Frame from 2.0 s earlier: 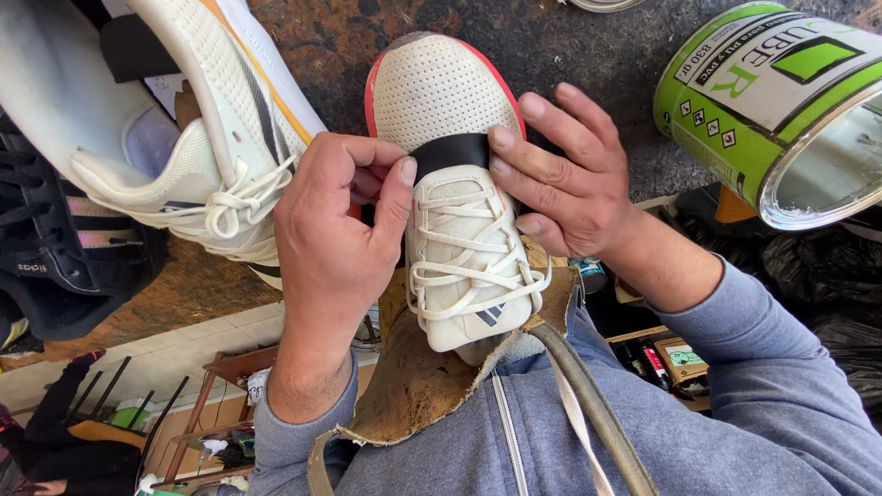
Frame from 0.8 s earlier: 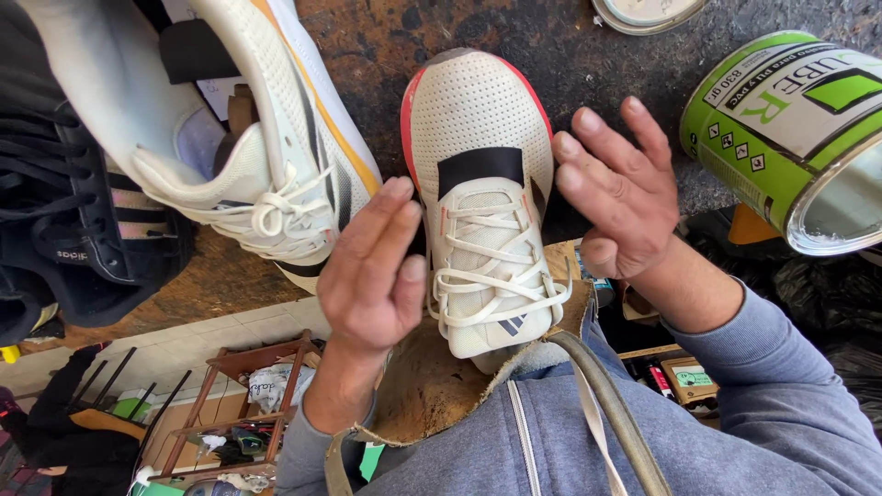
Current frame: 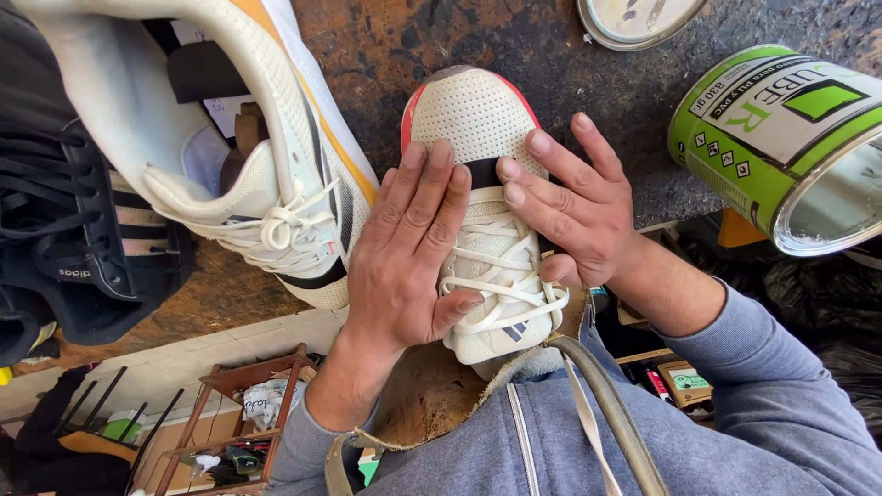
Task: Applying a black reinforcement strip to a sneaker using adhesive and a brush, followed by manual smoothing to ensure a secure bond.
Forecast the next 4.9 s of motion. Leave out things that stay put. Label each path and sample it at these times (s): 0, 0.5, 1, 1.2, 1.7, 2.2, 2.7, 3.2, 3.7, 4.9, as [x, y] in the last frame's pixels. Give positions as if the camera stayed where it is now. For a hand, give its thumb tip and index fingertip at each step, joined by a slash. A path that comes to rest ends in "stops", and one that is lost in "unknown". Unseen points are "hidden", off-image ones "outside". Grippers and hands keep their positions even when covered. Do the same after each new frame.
white sneaker with red-orange sole trim: [482, 220] [486, 220] [489, 227] [488, 235] [491, 260] [487, 280] [488, 288] [497, 292] stops
black reinforcement strip: [481, 172] [490, 166] [484, 175] [479, 176] [487, 192] [480, 200] [478, 205] [488, 206] stops
left hand: [476, 304]/[461, 178] [481, 293]/[462, 173] [452, 334]/[434, 189] [474, 309]/[454, 173] [457, 338]/[443, 197] [487, 310]/[456, 198] [479, 312]/[452, 197] [478, 323]/[469, 198] [422, 355]/[404, 222] [497, 315]/[466, 182]
right hand: [556, 278]/[512, 192] [544, 277]/[489, 188] [573, 285]/[530, 189] [549, 281]/[503, 188] [587, 295]/[545, 181] [542, 283]/[496, 193] [537, 270]/[501, 187] [545, 291]/[503, 185] [605, 296]/[577, 175] [537, 320]/[506, 180]

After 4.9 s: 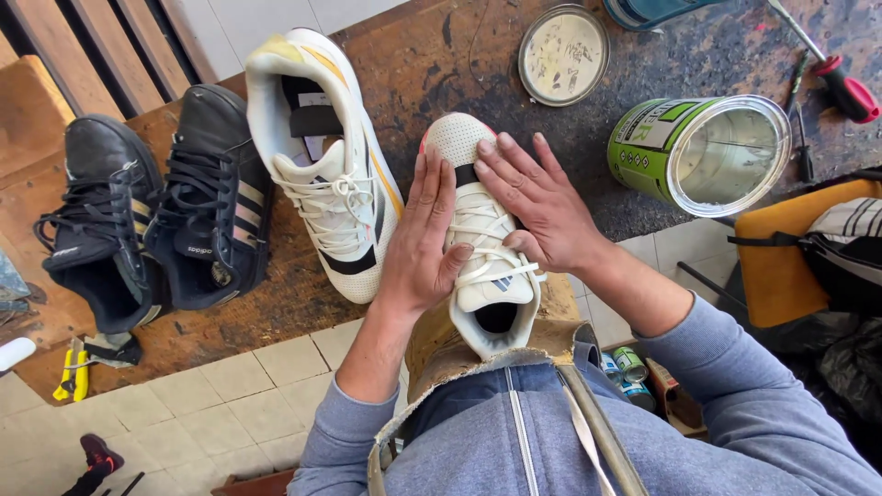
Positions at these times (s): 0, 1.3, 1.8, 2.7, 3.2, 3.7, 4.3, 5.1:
left hand: [477, 251]/[452, 164] [470, 252]/[457, 168] [484, 258]/[458, 163] [484, 264]/[463, 172] [484, 257]/[467, 168] [485, 259]/[471, 167] [481, 257]/[466, 167] [460, 256]/[452, 177]
right hand: [505, 253]/[477, 163] [514, 245]/[480, 165] [499, 231]/[468, 165] [500, 234]/[470, 169] [503, 227]/[474, 167] [508, 232]/[477, 167] [507, 230]/[475, 171] [514, 241]/[482, 174]

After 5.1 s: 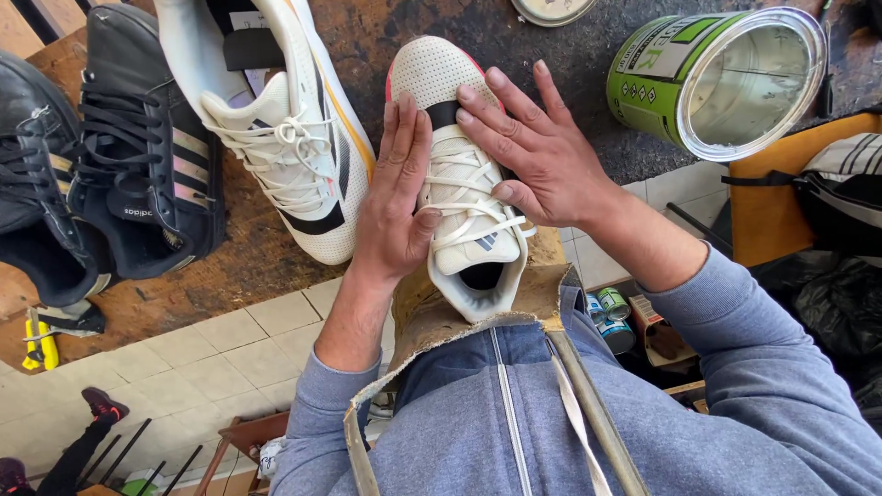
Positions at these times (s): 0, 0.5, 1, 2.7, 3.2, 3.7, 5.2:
white sneaker with red-orange sole trim: [459, 179] [458, 181] [458, 178] hidden hidden [258, 162] [258, 162]
black reinforcement strip: [442, 113] [436, 118] [437, 112] hidden [286, 235] stops
left hand: [436, 217]/[424, 121] [432, 221]/[418, 125] [429, 209]/[415, 109] [267, 255]/[256, 200] [247, 302]/[204, 271] [272, 312]/[217, 289] [309, 307]/[240, 272]

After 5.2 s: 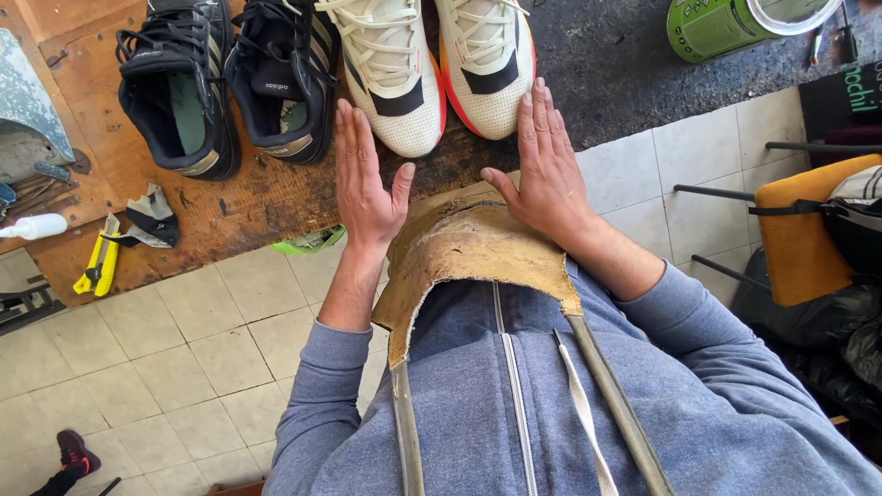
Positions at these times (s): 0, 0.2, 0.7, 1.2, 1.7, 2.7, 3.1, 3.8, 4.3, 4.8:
left hand: [411, 166]/[360, 115] [445, 158]/[408, 104] [446, 133]/[426, 88] [413, 157]/[362, 106] [451, 143]/[416, 91] [502, 137]/[481, 80] [509, 125]/[479, 71] [533, 123]/[489, 69] [510, 148]/[461, 90] [415, 144]/[368, 104]
right hand: [480, 170]/[525, 97] [470, 172]/[513, 97] [447, 139]/[473, 73] [474, 159]/[516, 80] [449, 146]/[478, 72] [494, 121]/[518, 53] [500, 112]/[516, 44] [525, 128]/[506, 68] [532, 131]/[508, 69] [427, 169]/[395, 116]

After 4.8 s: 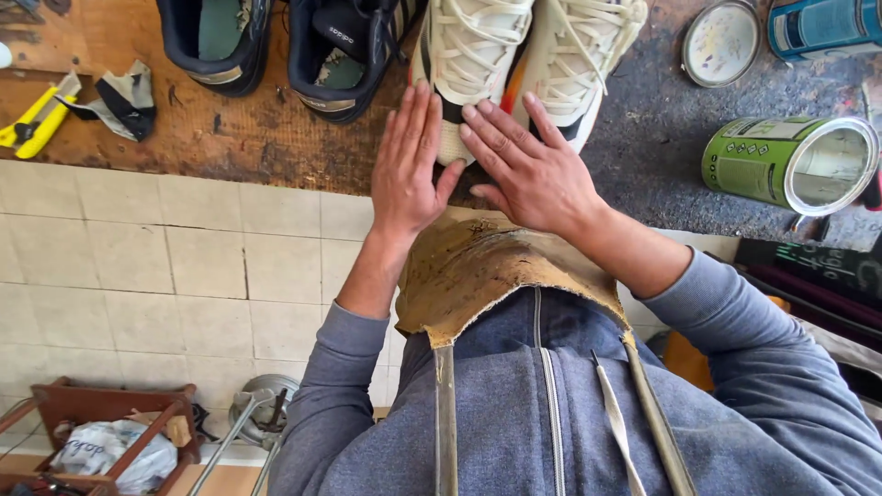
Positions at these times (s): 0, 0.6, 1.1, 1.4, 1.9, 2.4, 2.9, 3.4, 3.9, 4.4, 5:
left hand: [463, 160]/[436, 100] [456, 148]/[430, 87] [463, 150]/[442, 89] [453, 159]/[430, 90] [466, 166]/[457, 108] [467, 167]/[455, 106] [449, 170]/[434, 104] [463, 165]/[450, 100] [457, 165]/[442, 97] [471, 163]/[461, 94] [465, 168]/[449, 90]
right hand: [467, 190]/[460, 128] [457, 180]/[455, 122] [459, 172]/[467, 120] [474, 162]/[480, 112] [487, 151]/[473, 107] [498, 146]/[478, 102] [497, 161]/[491, 109] [499, 161]/[483, 98] [497, 172]/[481, 106] [492, 166]/[483, 92] [492, 171]/[483, 95]

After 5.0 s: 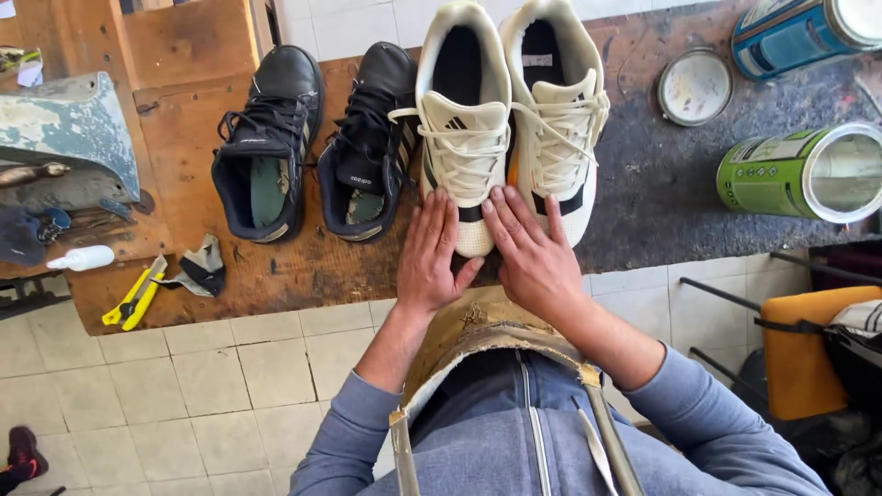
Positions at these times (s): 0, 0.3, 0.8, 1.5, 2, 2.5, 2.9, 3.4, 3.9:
left hand: [485, 261]/[454, 204] [472, 264]/[441, 208] [486, 262]/[465, 209] [477, 270]/[450, 211] [490, 261]/[466, 208] [489, 261]/[463, 209] [496, 265]/[469, 209] [487, 263]/[455, 210] [462, 272]/[432, 217]
right hand: [509, 259]/[483, 204] [517, 260]/[495, 209] [509, 251]/[480, 205] [516, 254]/[492, 204] [512, 249]/[480, 202] [507, 248]/[475, 206] [505, 246]/[473, 203] [513, 248]/[488, 202] [523, 263]/[506, 212]

